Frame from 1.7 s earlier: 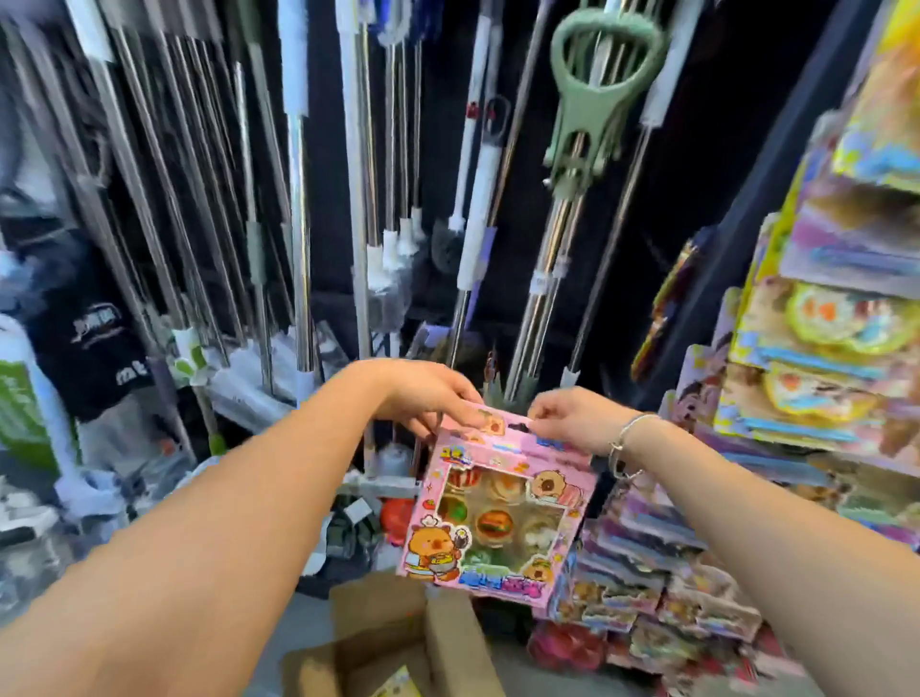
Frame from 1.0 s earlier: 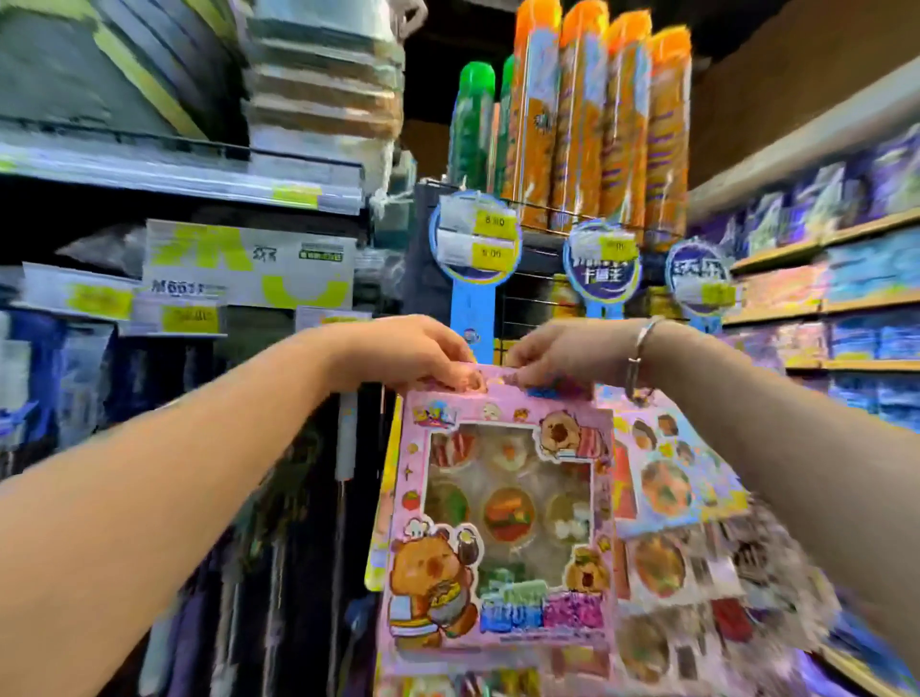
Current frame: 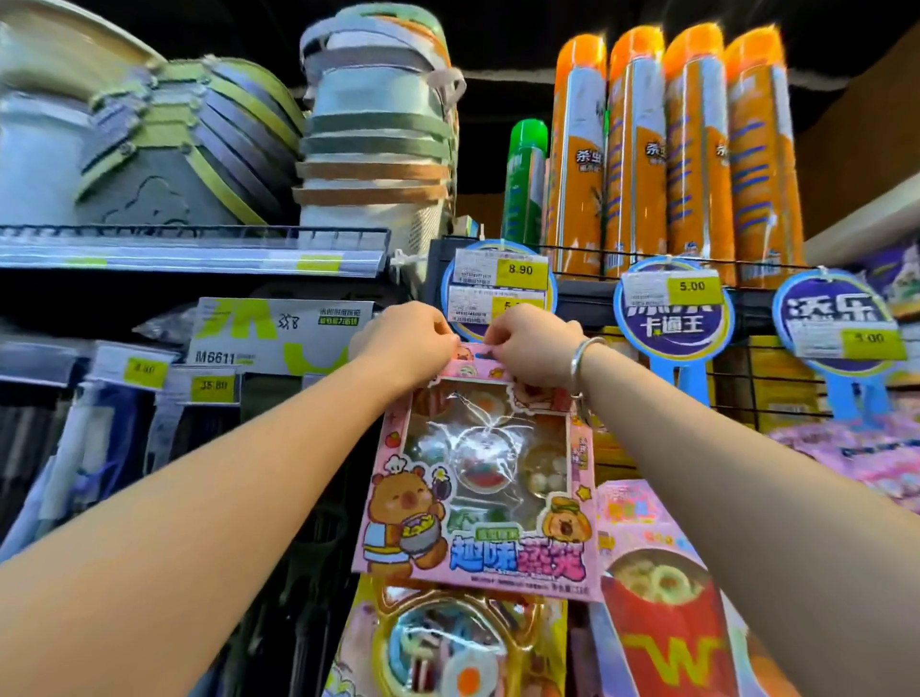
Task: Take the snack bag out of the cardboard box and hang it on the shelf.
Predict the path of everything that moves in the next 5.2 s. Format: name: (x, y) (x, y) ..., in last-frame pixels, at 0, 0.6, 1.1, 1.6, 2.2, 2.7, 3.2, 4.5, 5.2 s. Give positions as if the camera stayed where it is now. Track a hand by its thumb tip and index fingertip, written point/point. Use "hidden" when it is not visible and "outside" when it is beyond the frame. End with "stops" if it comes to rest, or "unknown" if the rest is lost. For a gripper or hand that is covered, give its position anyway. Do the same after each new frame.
pink capybara candy box: (482, 471) (476, 473) (488, 494) (481, 473) stops
left hand: (452, 333)/(454, 348) (453, 332)/(447, 353) (456, 344)/(454, 355) (335, 375)/(347, 373) outside unknown
right hand: (499, 341)/(482, 353) (497, 341)/(478, 351) (509, 355)/(482, 361) (368, 362)/(355, 348) outside unknown

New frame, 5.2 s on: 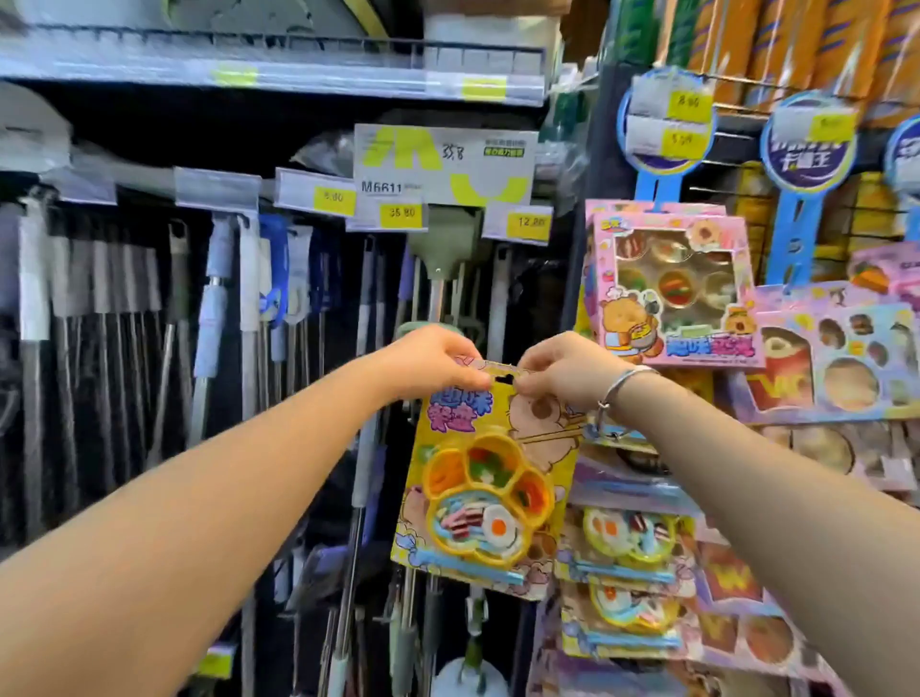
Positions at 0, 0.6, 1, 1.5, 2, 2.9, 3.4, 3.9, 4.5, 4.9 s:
yellow paw-shaped candy pack: (489, 479) (770, 299) (808, 302) (792, 305) (796, 301) (795, 320) (814, 312) (820, 308) (816, 300) (812, 305)
left hand: (498, 380)/(489, 381) (807, 146)/(776, 177) (797, 182)/(768, 195) (777, 183)/(748, 190) (783, 182)/(750, 185) (768, 207)/(737, 194) (836, 296)/(800, 257) (800, 391)/(810, 312) (792, 381)/(809, 331) (710, 511)/(742, 464)
right hand: (518, 387)/(518, 399) (813, 176)/(825, 184) (821, 185)/(810, 197) (810, 202)/(798, 200) (815, 186)/(796, 188) (798, 206)/(795, 197) (885, 279)/(903, 249) (888, 344)/(899, 334) (887, 409)/(902, 412) (868, 518)/(858, 530)

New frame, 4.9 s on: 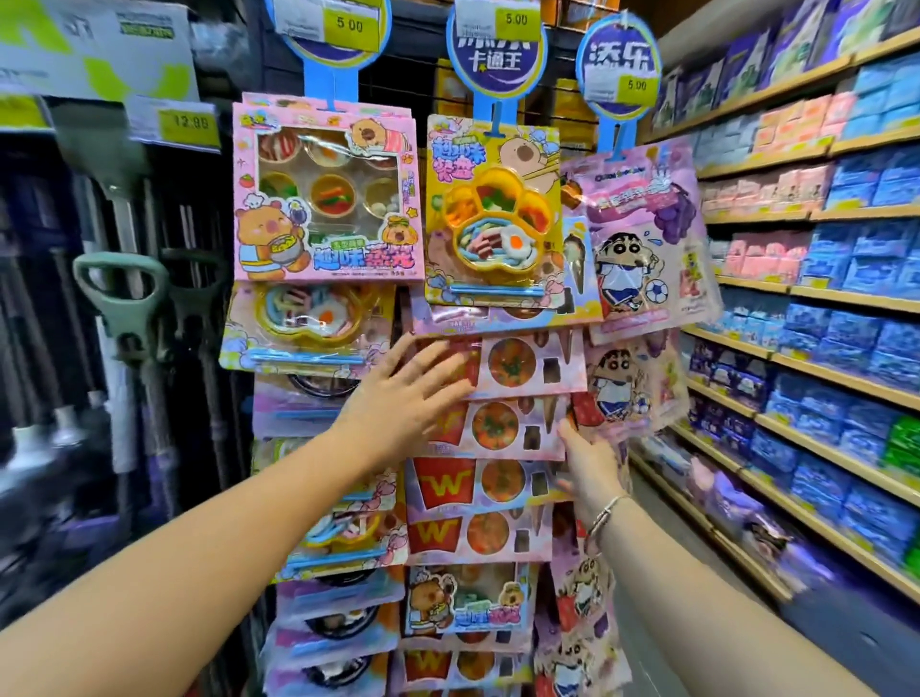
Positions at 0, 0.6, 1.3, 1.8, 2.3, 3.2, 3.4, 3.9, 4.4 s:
left hand: (419, 431)/(448, 383) (405, 427)/(442, 386) (409, 412)/(428, 382) (383, 423)/(410, 378) (540, 357)/(524, 326) (615, 327)/(651, 282) (621, 367)/(647, 329) (636, 466)/(607, 418) (577, 429)/(552, 431)
right hand: (560, 420)/(561, 432) (530, 438)/(541, 440) (560, 413)/(565, 403) (540, 438)/(541, 471) (695, 336)/(712, 362) (664, 315)/(668, 319) (643, 382)/(643, 377) (631, 386)/(610, 402) (656, 401)/(658, 402)

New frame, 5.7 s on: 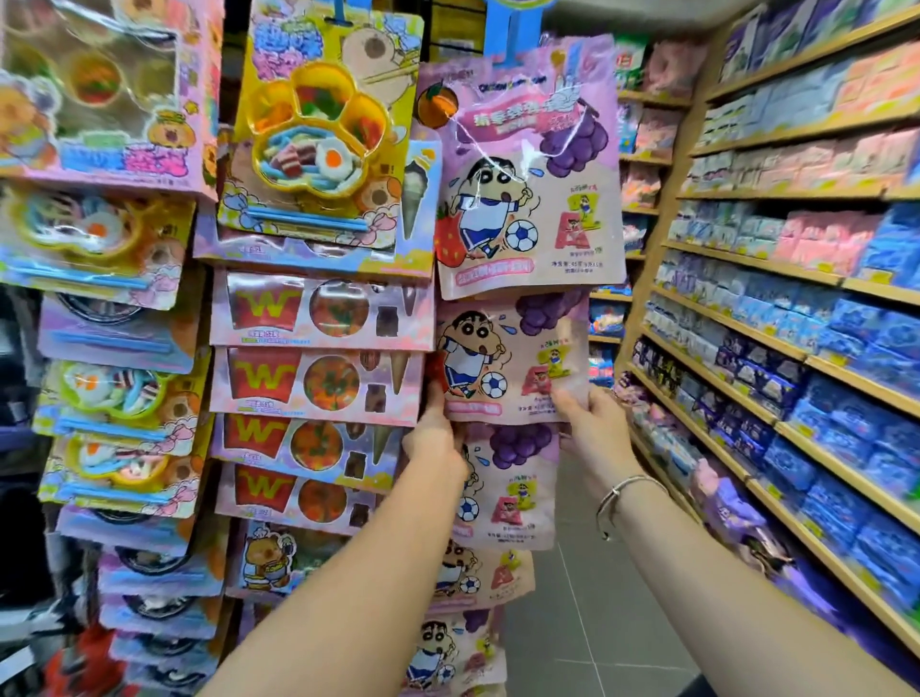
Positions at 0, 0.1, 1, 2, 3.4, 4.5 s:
left hand: (441, 375)/(451, 398) (437, 395)/(442, 427) (484, 480)/(473, 483) (429, 282)/(442, 212) (429, 338)/(454, 316) (476, 441)/(488, 423)
right hand: (554, 392)/(558, 400) (546, 391)/(545, 400) (568, 442)/(565, 418) (474, 276)/(448, 243) (481, 240)/(598, 219) (588, 428)/(576, 444)

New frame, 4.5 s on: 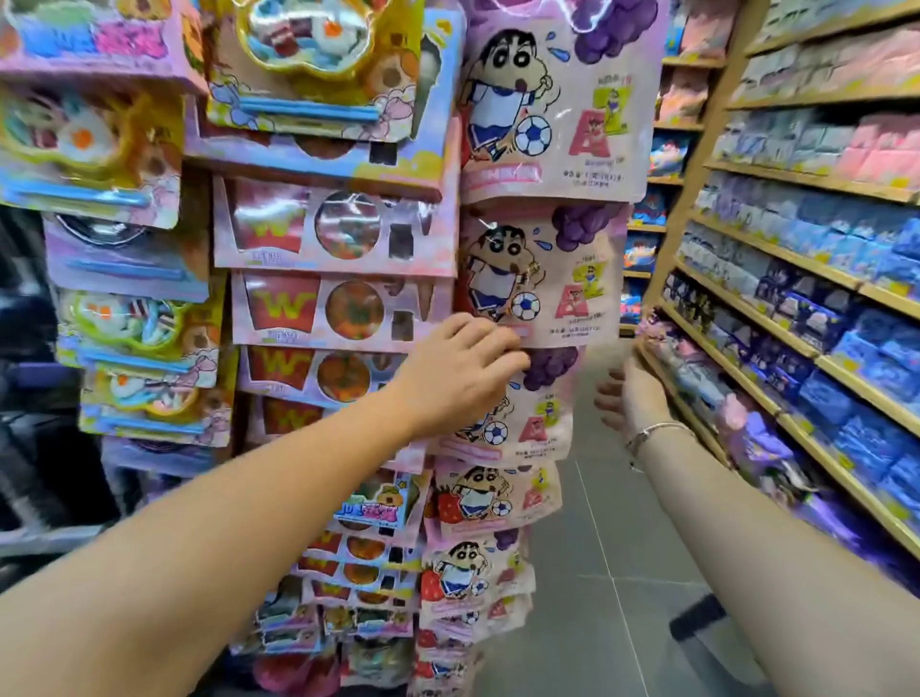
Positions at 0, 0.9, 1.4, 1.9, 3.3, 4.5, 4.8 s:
pink capybara candy box: (89, 32) hidden hidden hidden outside outside outside
left hand: (505, 372)/(518, 353) (472, 564)/(436, 523) (473, 522)/(473, 523) (448, 483)/(448, 515) (9, 67)/(8, 75) (19, 136)/(76, 167) (28, 171)/(78, 189)
right hand: (623, 360)/(609, 377) (530, 510)/(542, 491) (510, 507)/(525, 481) (498, 502)/(525, 495) (156, 109)/(147, 89) (184, 215)/(213, 216) (179, 253)/(213, 224)

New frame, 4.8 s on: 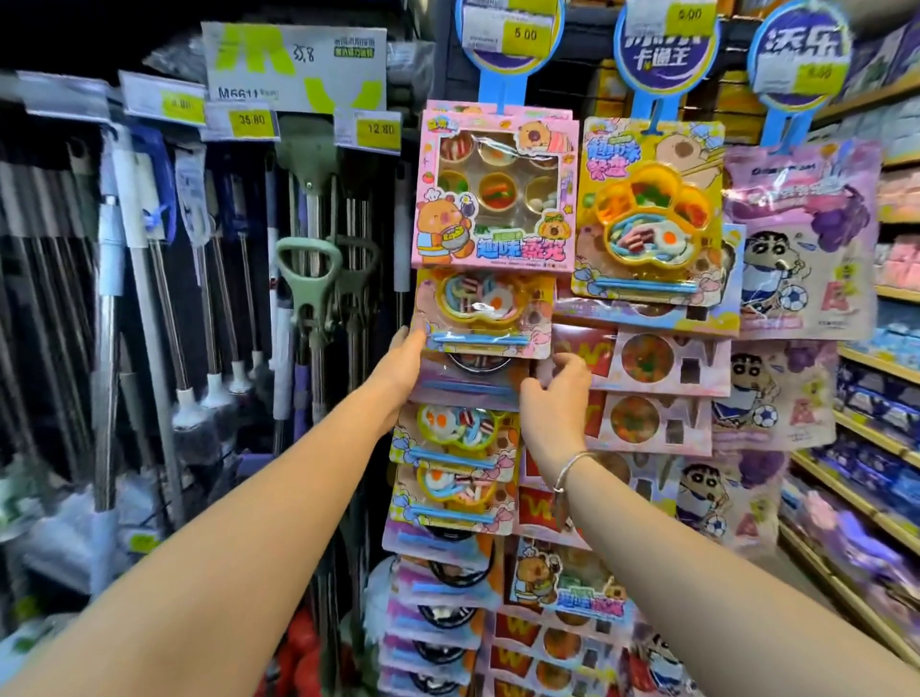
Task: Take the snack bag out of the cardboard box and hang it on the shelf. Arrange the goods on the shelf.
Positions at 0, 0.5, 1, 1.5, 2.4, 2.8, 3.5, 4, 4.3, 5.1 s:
left hand: (420, 319)/(412, 325) (367, 470)/(372, 478) (414, 455)/(391, 436) (408, 479)/(390, 473) (435, 512)/(402, 487) (323, 591)/(299, 604) outside outside outside unknown
right hand: (531, 378)/(544, 356) (435, 562)/(420, 559) (493, 513)/(520, 484) (493, 562)/(509, 531) (481, 602)/(498, 559) outside outside outside outside outside

